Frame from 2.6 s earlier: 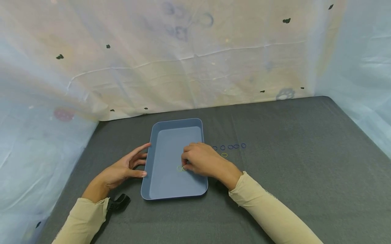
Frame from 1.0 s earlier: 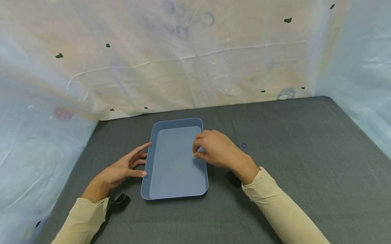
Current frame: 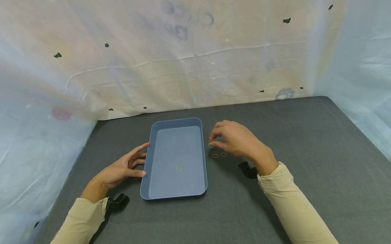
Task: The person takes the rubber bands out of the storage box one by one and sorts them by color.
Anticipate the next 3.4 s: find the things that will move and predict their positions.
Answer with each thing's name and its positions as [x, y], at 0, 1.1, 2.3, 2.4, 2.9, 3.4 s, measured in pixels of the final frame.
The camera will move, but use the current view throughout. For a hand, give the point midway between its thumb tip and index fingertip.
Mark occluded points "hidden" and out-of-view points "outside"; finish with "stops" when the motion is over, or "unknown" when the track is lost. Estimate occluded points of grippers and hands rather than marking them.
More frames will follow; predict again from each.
yellow rubber band: [211, 145] [227, 142] [231, 152] stops
right hand: [210, 146] [225, 143] [229, 151] stops

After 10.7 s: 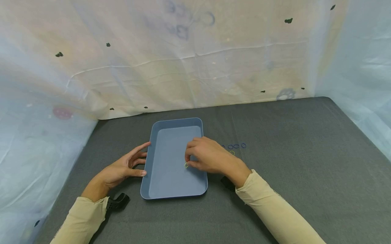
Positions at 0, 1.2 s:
yellow rubber band: [186, 165] [197, 155]
right hand: [185, 165] [196, 155]

